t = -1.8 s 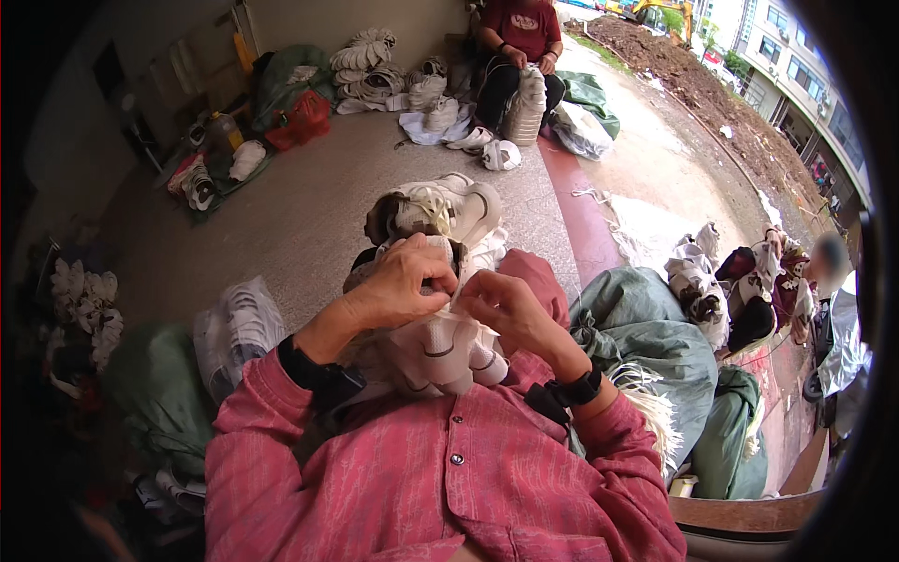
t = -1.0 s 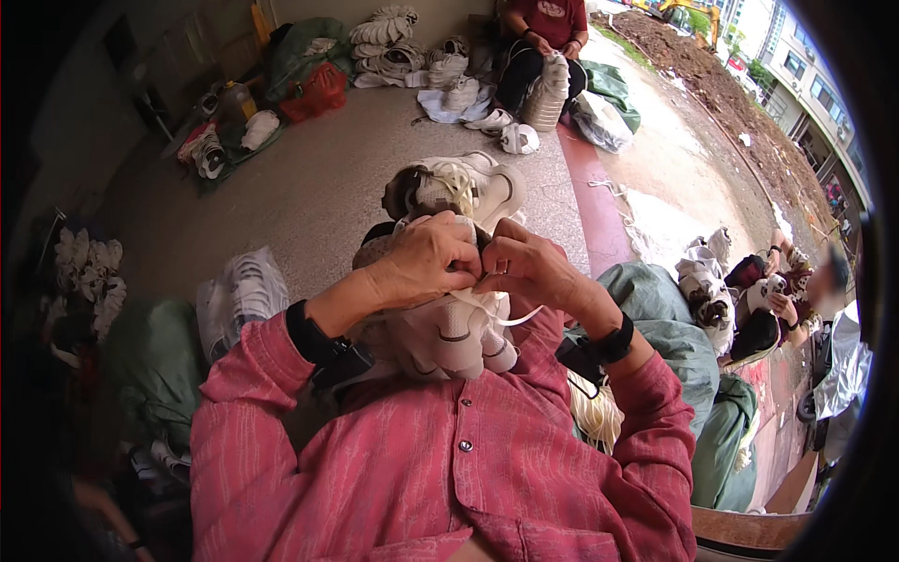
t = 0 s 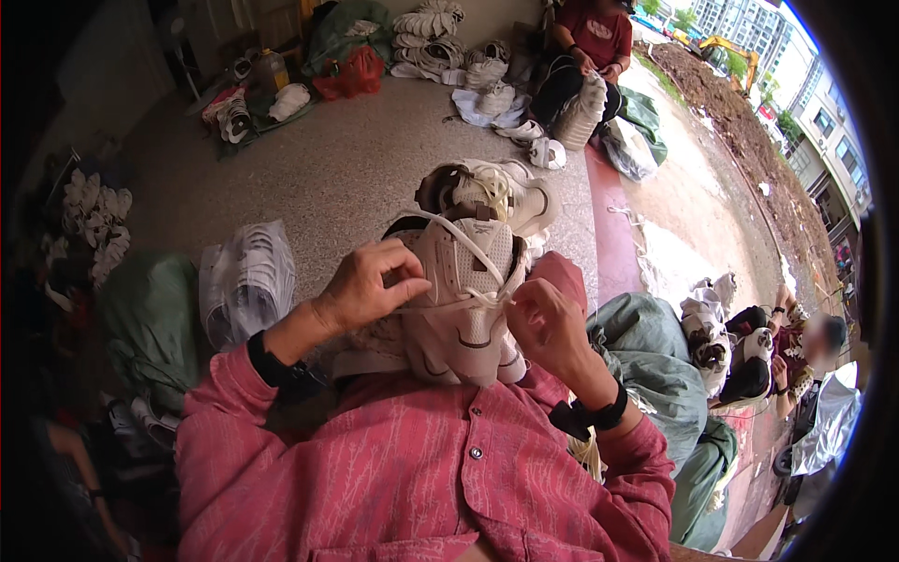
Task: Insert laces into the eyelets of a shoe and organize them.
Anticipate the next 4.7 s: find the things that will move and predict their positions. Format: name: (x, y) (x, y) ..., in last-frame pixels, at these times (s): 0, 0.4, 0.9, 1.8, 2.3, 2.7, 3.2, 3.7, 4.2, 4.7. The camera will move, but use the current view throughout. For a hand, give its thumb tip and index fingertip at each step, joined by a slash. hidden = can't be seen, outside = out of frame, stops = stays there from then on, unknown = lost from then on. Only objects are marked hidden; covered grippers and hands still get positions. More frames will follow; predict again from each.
white flat shoelace: (485, 288) (491, 285) (499, 284) (482, 285) (477, 286) (454, 289) (454, 292) (479, 293) (477, 288) (433, 281)
left hand: (425, 290)/(411, 279) (443, 291)/(436, 272) (482, 282)/(483, 255) (489, 269)/(459, 257) (465, 198)/(456, 211) (395, 330)/(393, 316) (413, 337)/(407, 330) (262, 310)/(264, 313) (140, 175)/(153, 156) unknown
right hand: (510, 307)/(518, 300) (523, 297)/(519, 309) (529, 300)/(516, 300) (508, 279)/(512, 267) (502, 290)/(505, 268) (494, 262)/(494, 257) (494, 259)/(499, 250) (726, 266)/(733, 241) (661, 310)/(660, 303) (492, 293)/(488, 287)

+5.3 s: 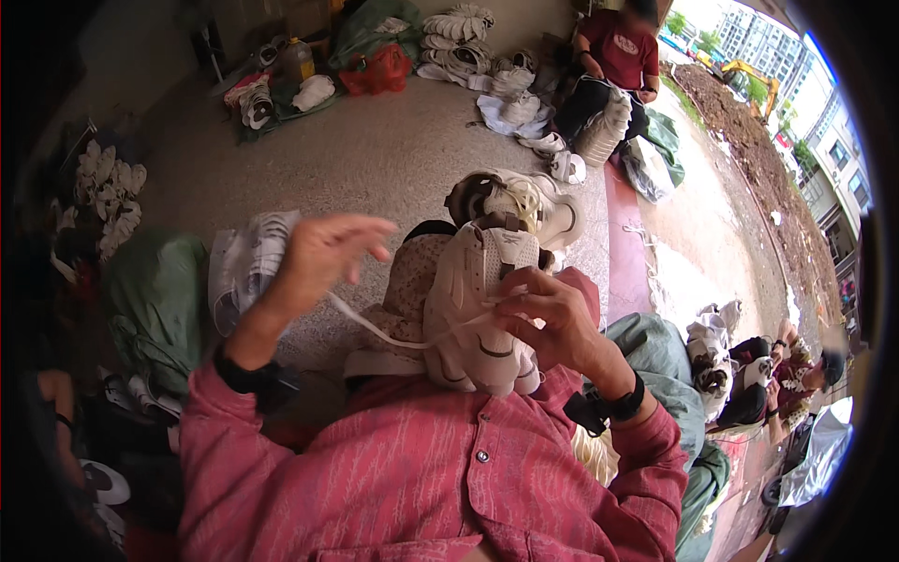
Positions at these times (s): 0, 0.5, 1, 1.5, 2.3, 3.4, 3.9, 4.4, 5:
white flat shoelace: (442, 334) (469, 313) (469, 321) (451, 337) (522, 290) (538, 276) (530, 273) (544, 284) (498, 286)
left hand: (372, 237)/(390, 228) (472, 295)/(458, 304) (473, 280)/(468, 265) (467, 300)/(472, 276) (502, 314)/(489, 296) (481, 330)/(484, 303) (543, 338)/(554, 325) (512, 361)/(521, 347) (283, 233)/(290, 228)
right hand: (503, 325)/(503, 312) (501, 326)/(495, 308) (503, 323)/(500, 307) (496, 293)/(488, 282) (550, 204)/(533, 211) (747, 206)/(743, 201) (756, 230)/(745, 213) (755, 283)/(750, 268) (675, 292)/(669, 288)

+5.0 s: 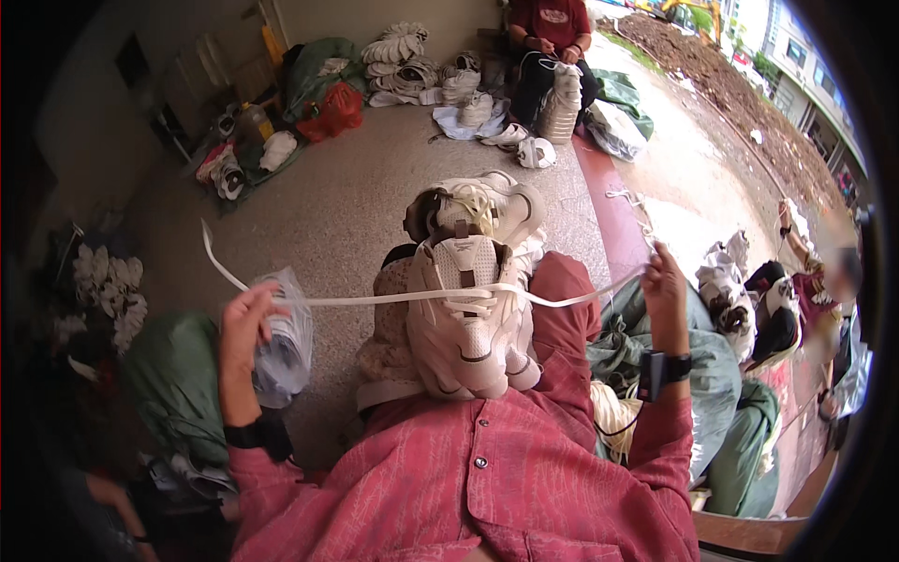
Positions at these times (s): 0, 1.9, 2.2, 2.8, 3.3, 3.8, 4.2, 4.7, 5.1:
white flat shoelace: (475, 292) (487, 305) (485, 291) (474, 298) (479, 295) (476, 291) (454, 302) (458, 291) (461, 298)
left hand: (265, 295)/(272, 289) (486, 291)/(489, 282) (416, 208)/(413, 207) (383, 250)/(391, 226) (475, 279)/(477, 265) (476, 253)/(476, 240) (403, 272)/(392, 291) (345, 318)/(395, 309) (304, 291)/(327, 300)
right hand: (661, 245)/(654, 243) (503, 289)/(499, 261) (507, 261)/(497, 267) (526, 293)/(522, 278) (521, 309)/(512, 292) (504, 294)/(503, 278) (491, 272)/(493, 257) (521, 270)/(511, 259) (741, 300)/(738, 302)

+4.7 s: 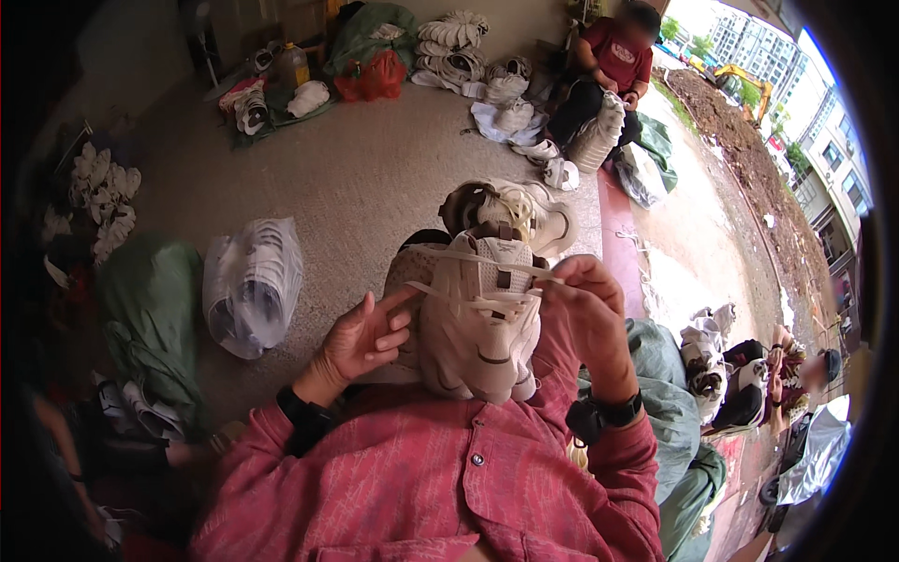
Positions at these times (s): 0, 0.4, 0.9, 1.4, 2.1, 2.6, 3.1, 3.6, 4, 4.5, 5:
white flat shoelace: (492, 291) (508, 300) (484, 291) (448, 291) (472, 299) (468, 304) (439, 309) (448, 315) (499, 304) (506, 294) (511, 290)
white mesh shoe upper: (480, 316) (480, 316) (480, 316) (481, 316) (471, 320) (469, 323) (460, 328) (464, 329) (472, 325) (485, 319) (480, 320)
left hand: (365, 288)/(416, 291) (347, 250)/(370, 266) (146, 178)/(156, 183) (155, 209)/(168, 198) (460, 291)/(451, 307) (457, 289)/(451, 305) (462, 286)/(482, 257) (461, 300)/(460, 273) (485, 325)/(473, 297) (469, 320)/(462, 297) (481, 293)/(478, 277)
right hand: (563, 287)/(558, 274) (736, 366)/(733, 366) (616, 335)/(619, 325) (500, 302)/(507, 292) (484, 314)/(488, 296) (481, 316)/(484, 298) (490, 313)/(491, 303) (476, 288)/(470, 282) (563, 215)/(554, 223) (685, 171)/(679, 169) (654, 236)/(639, 232)

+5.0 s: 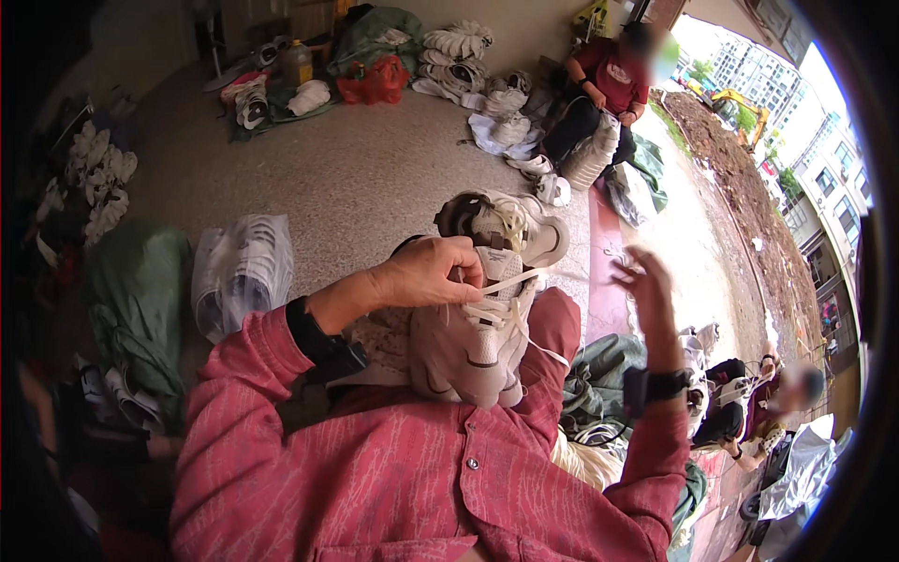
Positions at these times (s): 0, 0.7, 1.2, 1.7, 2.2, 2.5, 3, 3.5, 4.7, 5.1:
white flat shoelace: (503, 298) (512, 297) (520, 302) (501, 300) (491, 299) (490, 303) (489, 303) (480, 268) (472, 285) (489, 296)
left hand: (474, 299)/(472, 284) (479, 274)/(481, 275) (486, 290)/(477, 286) (484, 286)/(474, 279) (476, 293)/(473, 279) (476, 292)/(472, 277) (479, 287)/(474, 274) (445, 280)/(438, 289) (231, 196)/(259, 218) (487, 292)/(485, 285)
right hand: (642, 253)/(627, 250) (682, 339)/(663, 353) (700, 386)/(700, 373) (532, 313)/(529, 305) (506, 302)/(503, 293) (519, 293)/(516, 279) (510, 293)/(514, 283) (495, 311)/(490, 298) (531, 302)/(531, 294) (518, 315)/(510, 292)

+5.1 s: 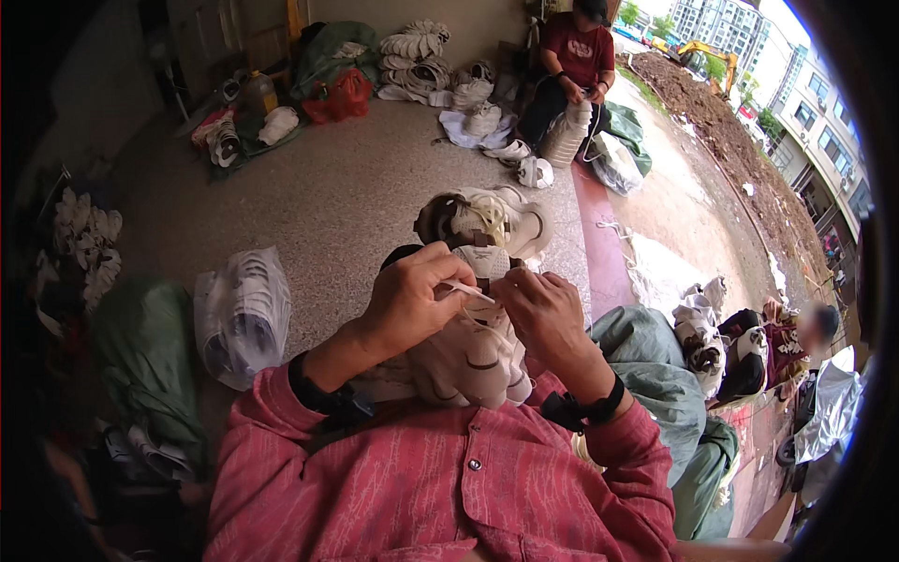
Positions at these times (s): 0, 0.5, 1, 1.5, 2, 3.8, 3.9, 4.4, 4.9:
white flat shoelace: (478, 296) (478, 310) (481, 306) (476, 306) (476, 301) (487, 309) (487, 310) (481, 310) (496, 295)
left hand: (474, 294)/(471, 287) (459, 302)/(466, 292) (460, 280)/(453, 284) (464, 279)/(450, 281) (466, 268)/(466, 280) (476, 286)/(481, 245) (475, 286)/(481, 240) (472, 293)/(500, 236) (486, 260)/(497, 234)
right hand: (512, 310)/(500, 288) (501, 293)/(499, 287) (505, 280)/(508, 270) (504, 286)/(507, 273) (492, 319)/(492, 311) (521, 324)/(511, 317) (528, 312)/(519, 307) (498, 304)/(498, 294) (669, 236)/(663, 226)

